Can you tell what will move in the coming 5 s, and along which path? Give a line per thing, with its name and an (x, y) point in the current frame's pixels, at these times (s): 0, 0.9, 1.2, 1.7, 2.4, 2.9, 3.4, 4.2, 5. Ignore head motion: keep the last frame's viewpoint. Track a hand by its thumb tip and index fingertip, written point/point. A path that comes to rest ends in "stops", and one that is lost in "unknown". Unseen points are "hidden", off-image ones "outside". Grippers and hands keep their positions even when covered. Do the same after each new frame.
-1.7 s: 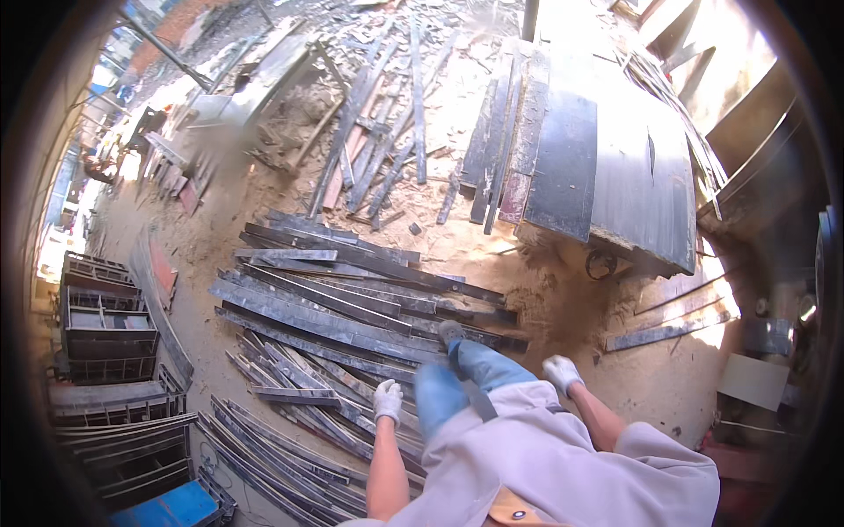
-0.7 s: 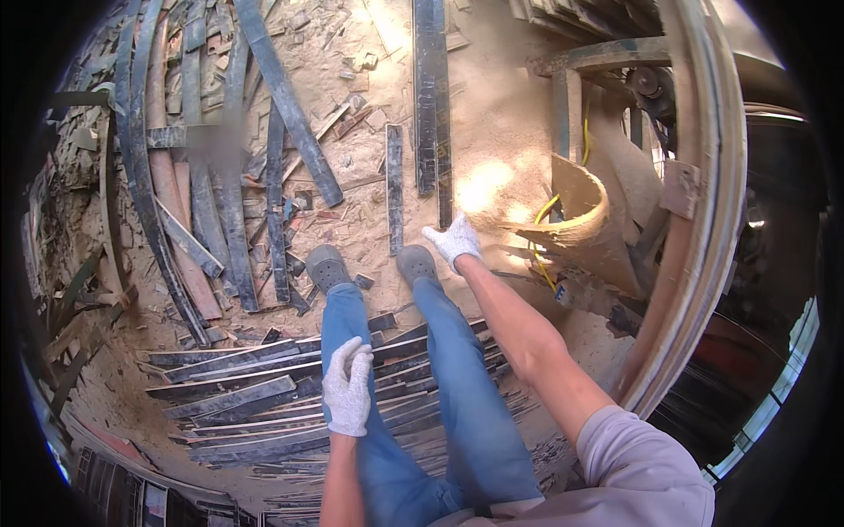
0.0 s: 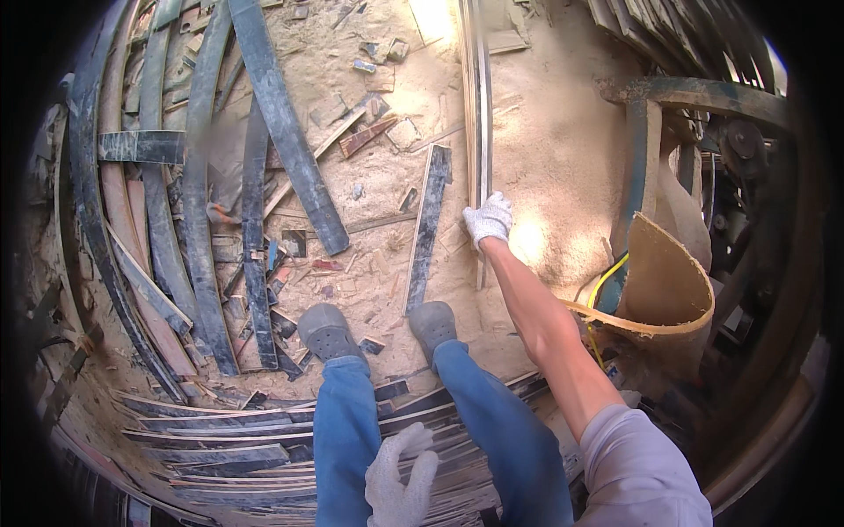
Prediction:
bundle of long black and red plywood strips: (477, 92) (503, 99) hidden hidden hidden hidden hidden hidden hidden
left hand: (431, 456)/(418, 427) (444, 438)/(342, 375) outside outside outside unknown
right hand: (465, 210)/(496, 194) (402, 481)/(420, 441) outside outside unknown

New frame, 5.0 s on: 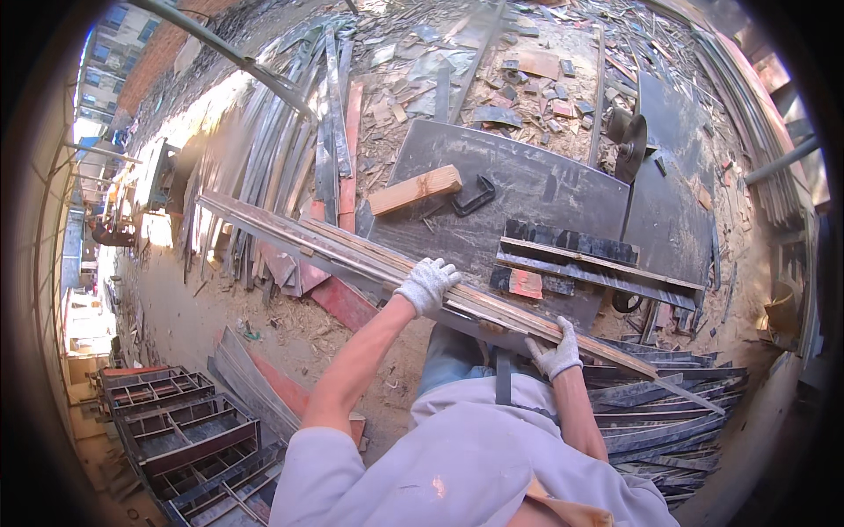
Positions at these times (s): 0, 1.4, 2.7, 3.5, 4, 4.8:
bundle of long black and red plywood strips: (462, 298) (481, 296) (505, 291) stops
small red plywood piece: (525, 283) (606, 132) hidden hidden hidden hidden
short speckled dark plywood strip: (545, 283) (545, 283) (612, 210) (617, 185) (587, 129) hidden
left hand: (446, 292)/(459, 281) (499, 275)/(479, 252) (587, 215)/(585, 182) (596, 187)/(600, 166) (581, 146)/(572, 125) (517, 247)/(518, 208)
right hand: (565, 317)/(552, 322) (619, 227)/(613, 230) (632, 233)/(641, 222) (635, 206)/(640, 189) (649, 166)/(655, 164) (710, 363)/(710, 360)

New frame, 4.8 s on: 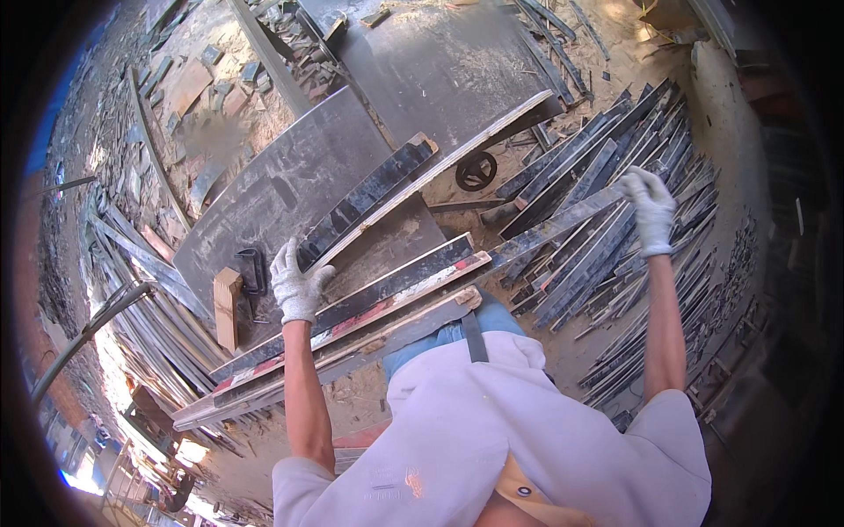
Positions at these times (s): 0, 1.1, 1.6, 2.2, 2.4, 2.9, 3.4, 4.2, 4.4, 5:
black plywood strip with pale inner layers: (365, 200) (403, 149) (399, 155) (441, 166) (440, 184) (423, 161) (420, 162) (428, 226) (413, 261) (401, 223)
left hand: (326, 267)/(291, 239) (313, 190)/(315, 183) (275, 165)/(295, 163) (309, 152)/(322, 185) (322, 167)/(334, 187) (319, 157)/(344, 162) (311, 152)/(338, 161) (304, 180)/(324, 202) (305, 219)/(307, 237) (293, 258)/(267, 229)
right hand: (632, 178)/(628, 170) (473, 126)/(470, 93) (489, 138)/(510, 156) (506, 147)/(497, 155) (504, 192)/(492, 168) (503, 152)/(492, 152) (501, 164)/(496, 155) (448, 228)/(456, 208) (529, 114)/(523, 125) (492, 213)/(506, 174)

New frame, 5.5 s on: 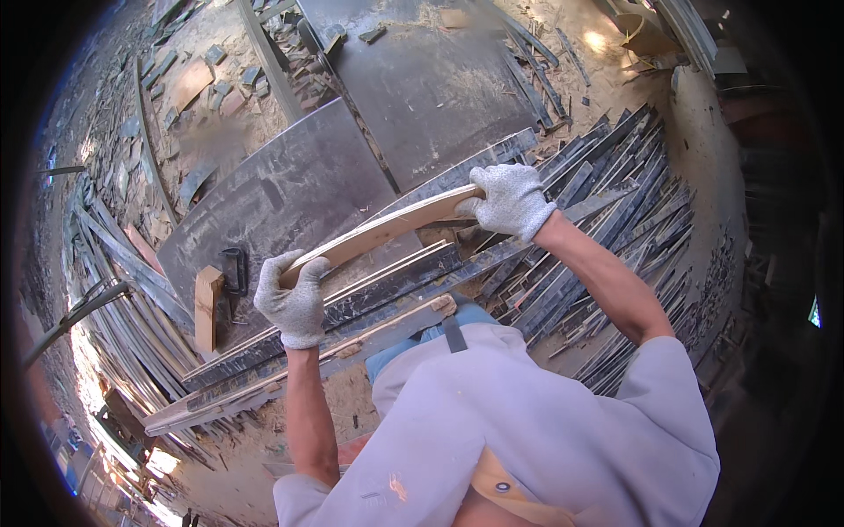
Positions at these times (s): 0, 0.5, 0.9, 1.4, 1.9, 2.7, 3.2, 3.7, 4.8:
black plywood strip with pale inner layers: (382, 229) (406, 260) (377, 196) (375, 166) hidden hidden hidden hidden hidden
blue-grey plywood strip with a hole: (411, 199) (411, 199) (411, 199) (401, 209) (403, 213) (402, 103) (392, 81) (427, 81) (422, 62)
left hand: (319, 256)/(301, 254) (339, 258)/(345, 268) (320, 249)/(326, 250) (331, 283)/(293, 263) (316, 269)/(302, 257) (323, 153)/(305, 131) (311, 133)/(294, 114) (278, 171)/(250, 158) (281, 125)/(260, 116)
right hand: (460, 208)/(480, 188) (457, 218)/(469, 242) (494, 63)/(451, 52) (469, 183)/(454, 142) (487, 177)/(481, 166) (462, 90)/(454, 65) (451, 70)/(442, 46) (462, 91)/(462, 63) (383, 73)/(388, 48)

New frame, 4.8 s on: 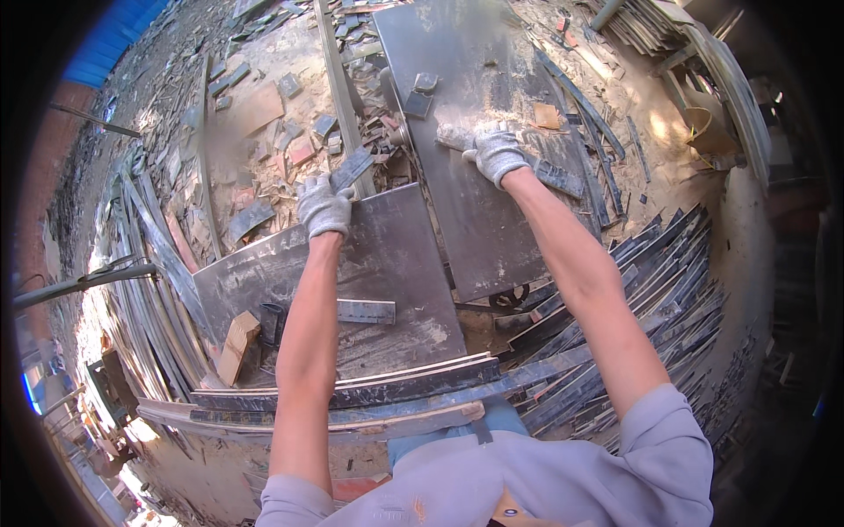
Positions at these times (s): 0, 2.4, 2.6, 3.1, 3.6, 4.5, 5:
blue-grey plywood strip with a hole: (508, 158) (374, 408) (486, 456) (718, 463) hidden hidden hidden
long paint-spattered black plywood strip: (490, 320) (490, 320) (490, 320) (490, 320) (490, 320) (519, 415) (553, 467)
left hand: (353, 192)/(333, 176) (299, 354)/(323, 332) (393, 414)/(395, 373) (431, 402)/(417, 377) (398, 408)/(379, 379) (396, 404)/(380, 379) (466, 428)/(454, 388)
right hand: (467, 163)/(477, 136) (359, 383)/(363, 338) (403, 429)/(427, 379) (689, 493)/(688, 489) (525, 367)/(526, 361) (524, 439)/(516, 450) (565, 507)/(574, 506)

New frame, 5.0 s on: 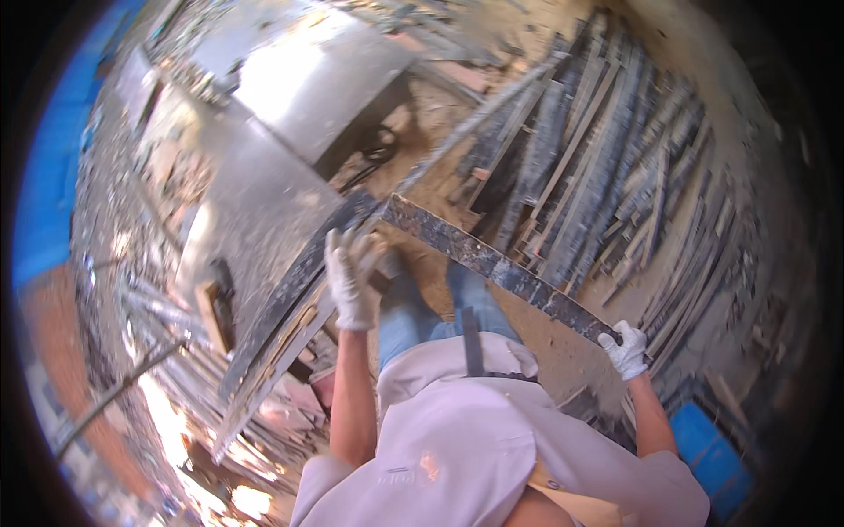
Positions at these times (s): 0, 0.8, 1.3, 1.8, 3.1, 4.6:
long paint-spattered black plywood strip: (504, 271) (294, 212) (311, 99) (287, 90) (306, 85) (392, 170)
left hand: (337, 253)/(333, 234) (273, 270)/(263, 259) (279, 199)/(261, 184) (266, 166)/(247, 155) (244, 184)/(238, 174) (266, 248)/(259, 260)
right hand: (595, 338)/(614, 336) (406, 171)/(376, 146) (359, 104)/(341, 80) (331, 89)/(313, 75) (329, 91)/(325, 87) (501, 147)/(496, 129)

